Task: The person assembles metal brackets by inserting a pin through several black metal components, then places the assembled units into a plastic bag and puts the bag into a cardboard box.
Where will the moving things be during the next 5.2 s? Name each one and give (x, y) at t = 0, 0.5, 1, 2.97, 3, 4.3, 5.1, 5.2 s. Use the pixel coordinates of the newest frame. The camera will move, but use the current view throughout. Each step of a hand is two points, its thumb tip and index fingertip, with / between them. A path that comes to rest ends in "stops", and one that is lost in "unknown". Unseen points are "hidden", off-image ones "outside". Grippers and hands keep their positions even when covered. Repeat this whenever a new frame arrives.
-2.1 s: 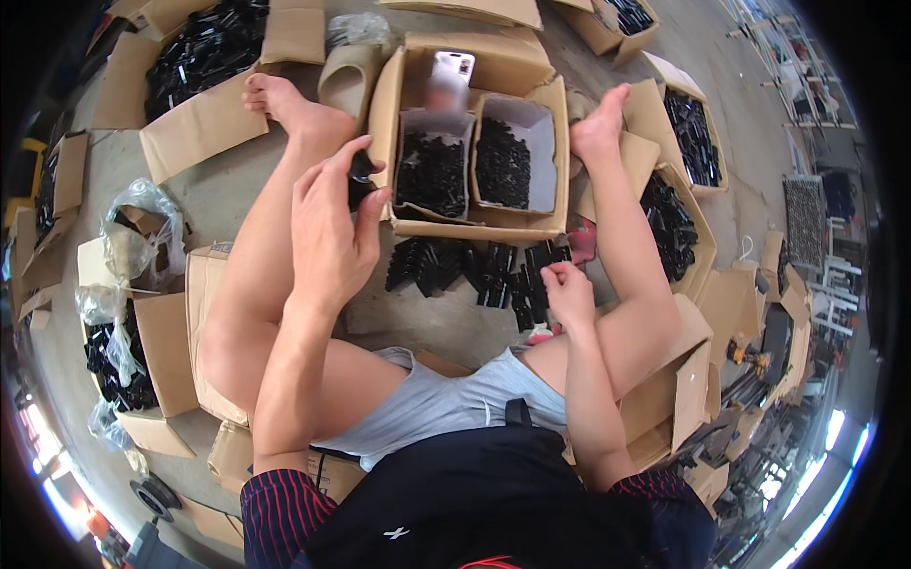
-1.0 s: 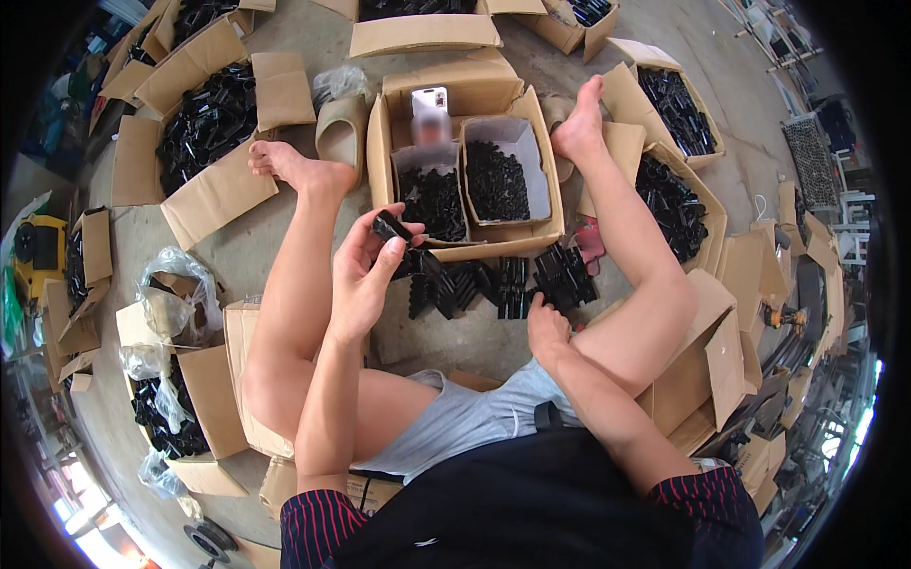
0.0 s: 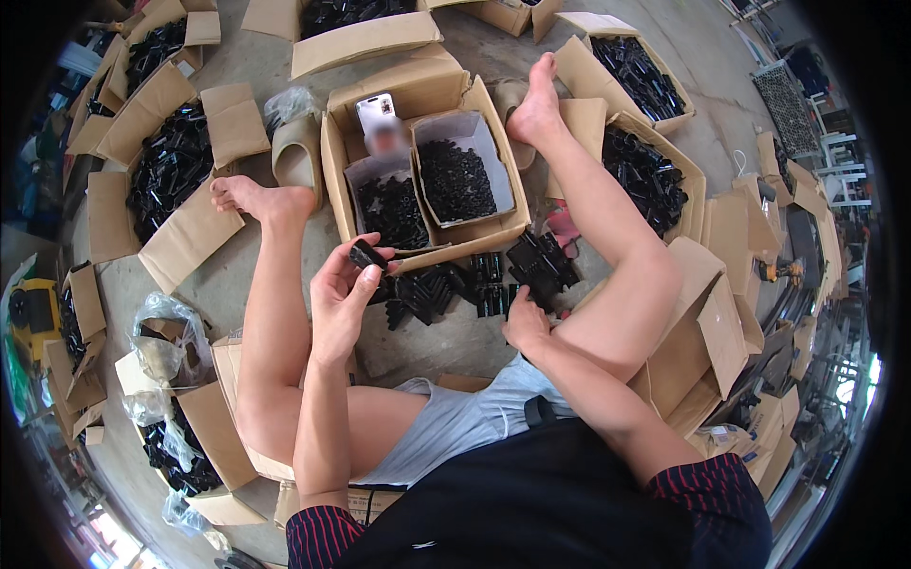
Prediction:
black metal bracket: (367, 256) (395, 264) (403, 263) (294, 257) (294, 255) (342, 249) (392, 251) (388, 246)
long black metal clamp half: hidden (496, 256) (447, 294) hidden hidden (359, 259) (393, 295) (394, 290)
left hand: (379, 266)/(376, 237) (399, 271)/(406, 245) (405, 275)/(408, 243) (313, 274)/(282, 244) (315, 273)/(283, 245) (349, 266)/(351, 233) (384, 264)/(381, 254) (382, 263)/(399, 257)
right hand: (509, 324)/(524, 297) (510, 274)/(502, 255) (452, 279)/(436, 271) (427, 221)/(426, 220) (426, 220)/(425, 220) (374, 265)/(381, 255) (399, 272)/(399, 251) (399, 267)/(397, 249)

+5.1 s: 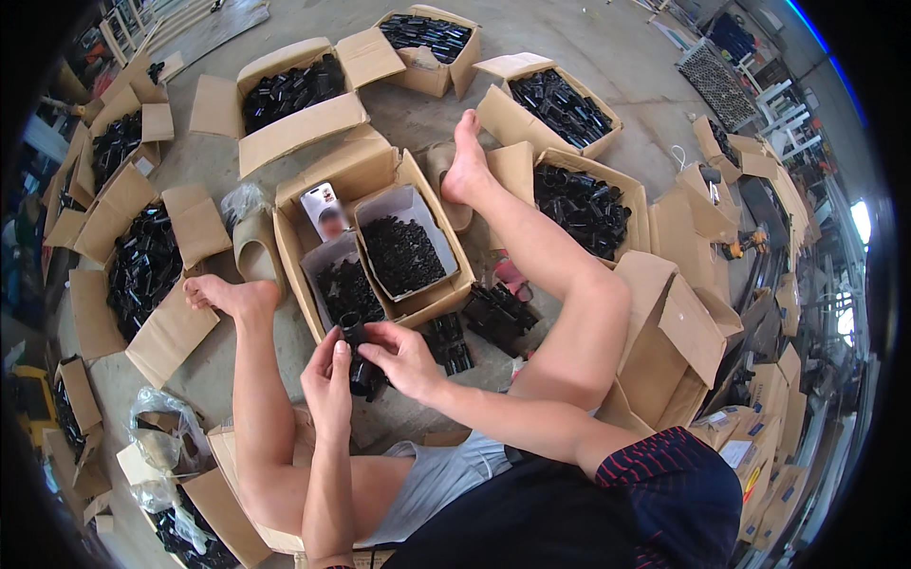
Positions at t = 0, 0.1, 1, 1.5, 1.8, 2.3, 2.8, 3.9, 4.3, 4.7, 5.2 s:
black metal bracket: (352, 330) (347, 326) (323, 331) (331, 331) (336, 327) (329, 331) (330, 337) (369, 332) (366, 331) (364, 338) (364, 339)
long black metal clamp half: (360, 370) (360, 365) (343, 349) (355, 352) (362, 353) (357, 366) (353, 370) (394, 351) (390, 359) (389, 372) (389, 375)
left hand: (345, 343)/(343, 334) (344, 343)/(360, 334) (319, 343)/(331, 341) (328, 344)/(335, 343) (337, 344)/(338, 343) (331, 348)/(332, 344) (333, 353)/(330, 349) (363, 352)/(354, 349) (365, 350)/(356, 347) (363, 356)/(354, 353) (360, 358)/(356, 354)
right hand: (361, 348)/(358, 329) (360, 343)/(357, 328) (417, 269)/(416, 258) (382, 292)/(374, 288) (360, 334)/(361, 322) (351, 341)/(355, 333) (355, 342)/(361, 341) (404, 343)/(405, 330) (398, 342)/(398, 333) (396, 345)/(393, 340) (397, 347)/(395, 340)

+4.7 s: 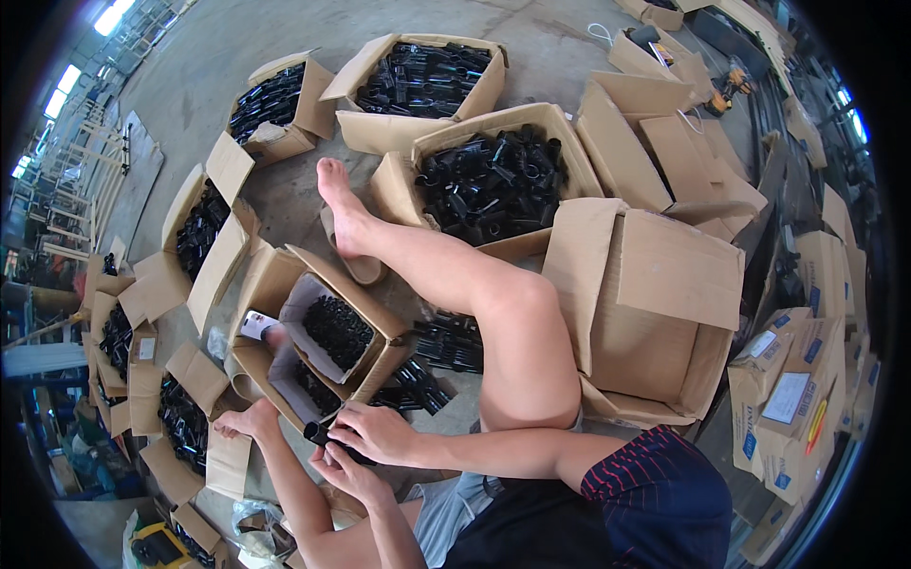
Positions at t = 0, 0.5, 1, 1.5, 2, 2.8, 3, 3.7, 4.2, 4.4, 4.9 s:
black metal bracket: (319, 434) (321, 434) (326, 432) (326, 430) (336, 427) (354, 435) (339, 433) (279, 436) (271, 443) (284, 439) (291, 456)
long black metal clamp half: (352, 451) (355, 453) (360, 452) (360, 450) (365, 449) (374, 447) (360, 446) (284, 448) (277, 454) (291, 448) (276, 448)
left hand: (328, 446)/(325, 443) (329, 446)/(329, 441) (334, 447)/(332, 442) (335, 443)/(335, 440) (345, 438)/(340, 436) (376, 452)/(375, 430) (365, 450)/(368, 430) (297, 463)/(272, 448) (292, 462)/(261, 454) (306, 458)/(271, 447) (309, 458)/(278, 449)
right hand: (338, 435)/(342, 427) (341, 435)/(344, 426) (346, 434)/(346, 424) (346, 433)/(349, 423) (350, 425)/(355, 419) (360, 430)/(347, 412) (350, 431)/(333, 407) (331, 389)/(327, 387) (292, 405)/(290, 400) (271, 446)/(263, 445) (289, 455)/(283, 454)

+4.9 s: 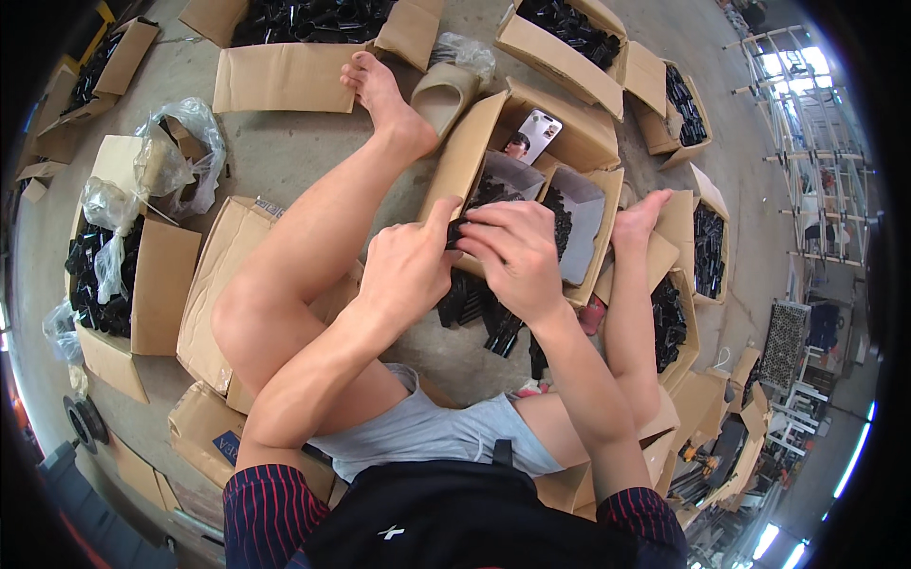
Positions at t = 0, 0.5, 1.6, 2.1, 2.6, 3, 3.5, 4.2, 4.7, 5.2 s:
black metal bracket: (457, 232) (473, 158) (478, 172) (479, 174) (481, 174) (492, 174) (494, 174) (496, 179) (496, 196) (497, 194)
long black metal clamp half: (455, 201) (455, 179) (458, 168) (460, 169) (460, 165) (469, 166) (469, 166) (474, 172) (474, 190) (478, 187)
left hand: (446, 251)/(449, 203) (449, 186)/(467, 183) (464, 204)/(474, 186) (465, 210)/(472, 188) (466, 210)/(463, 182) (472, 211)/(468, 179) (477, 211)/(468, 181) (482, 222)/(469, 189) (478, 231)/(479, 208) (483, 230)/(473, 201)
right hand: (472, 237)/(475, 229) (540, 259)/(548, 253) (488, 204)/(509, 203) (488, 205)/(504, 206) (485, 202)/(491, 200) (492, 202)/(498, 190) (495, 203)/(493, 197) (495, 211)/(494, 200) (498, 224)/(493, 221) (497, 233)/(495, 217)

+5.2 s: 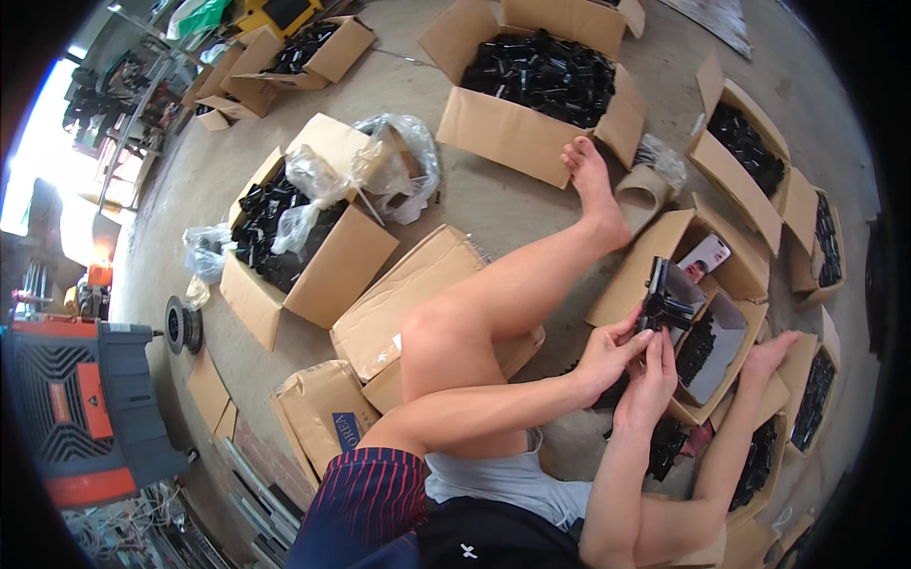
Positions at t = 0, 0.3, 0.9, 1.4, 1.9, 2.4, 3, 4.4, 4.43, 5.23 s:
black metal bracket: (666, 306) (672, 318) (666, 344) (654, 408) hidden hidden hidden hidden hidden hidden
long black metal clamp half: (653, 294) (659, 306) (657, 331) (644, 408) hidden hidden hidden hidden hidden hidden
black metal corner bracket: hidden hidden hidden hidden hidden hidden hidden (614, 401) (614, 402) (638, 436)
left hand: (648, 334)/(646, 305) (652, 342)/(651, 311) (645, 365)/(645, 334) (627, 428)/(637, 396) (637, 405)/(641, 392) (622, 282)/(626, 300) (467, 142)/(465, 142) (571, 423)/(579, 414) (575, 423)/(584, 413) (625, 451)/(625, 446)
right hand: (657, 339)/(658, 324) (662, 347)/(659, 338) (678, 355)/(676, 350) (667, 425)/(667, 423) (727, 477)/(727, 468) (700, 429)/(686, 423) (651, 420)/(652, 414) (601, 417)/(624, 411) (600, 418)/(622, 412) (653, 447)/(673, 424)

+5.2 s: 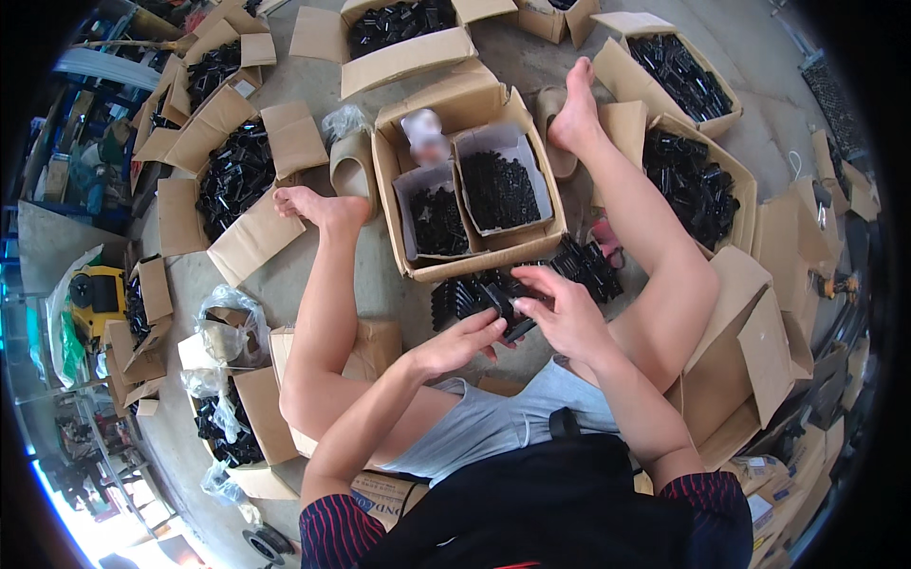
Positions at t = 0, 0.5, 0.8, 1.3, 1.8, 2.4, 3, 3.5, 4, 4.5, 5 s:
black metal corner bracket: (505, 309) (487, 293) (462, 290) (451, 283) (359, 244) (339, 238) (383, 241) (392, 242) (394, 242) (404, 240) (418, 252)
small black bolt: hidden (485, 340) (485, 340) (485, 340) (485, 340) (485, 340) (457, 293) (420, 232) (416, 236) (427, 234) hidden
left hand: (508, 330)/(519, 321) (465, 297)/(488, 276) (465, 300)/(486, 278) (460, 297)/(473, 276) (373, 261)/(362, 259) (357, 256)/(348, 247) (394, 260)/(397, 244) (403, 263)/(414, 237) (408, 266)/(414, 242) (420, 265)/(421, 240) (428, 265)/(412, 261)
right hand: (522, 304)/(521, 268) (497, 272)/(499, 253) (479, 267)/(491, 248) (470, 258)/(475, 238) (510, 185)/(510, 184) (440, 222)/(443, 218) (496, 343)/(489, 335) (427, 236)/(433, 227) (417, 243)/(421, 234) (428, 237)/(429, 229) (422, 247)/(426, 244)

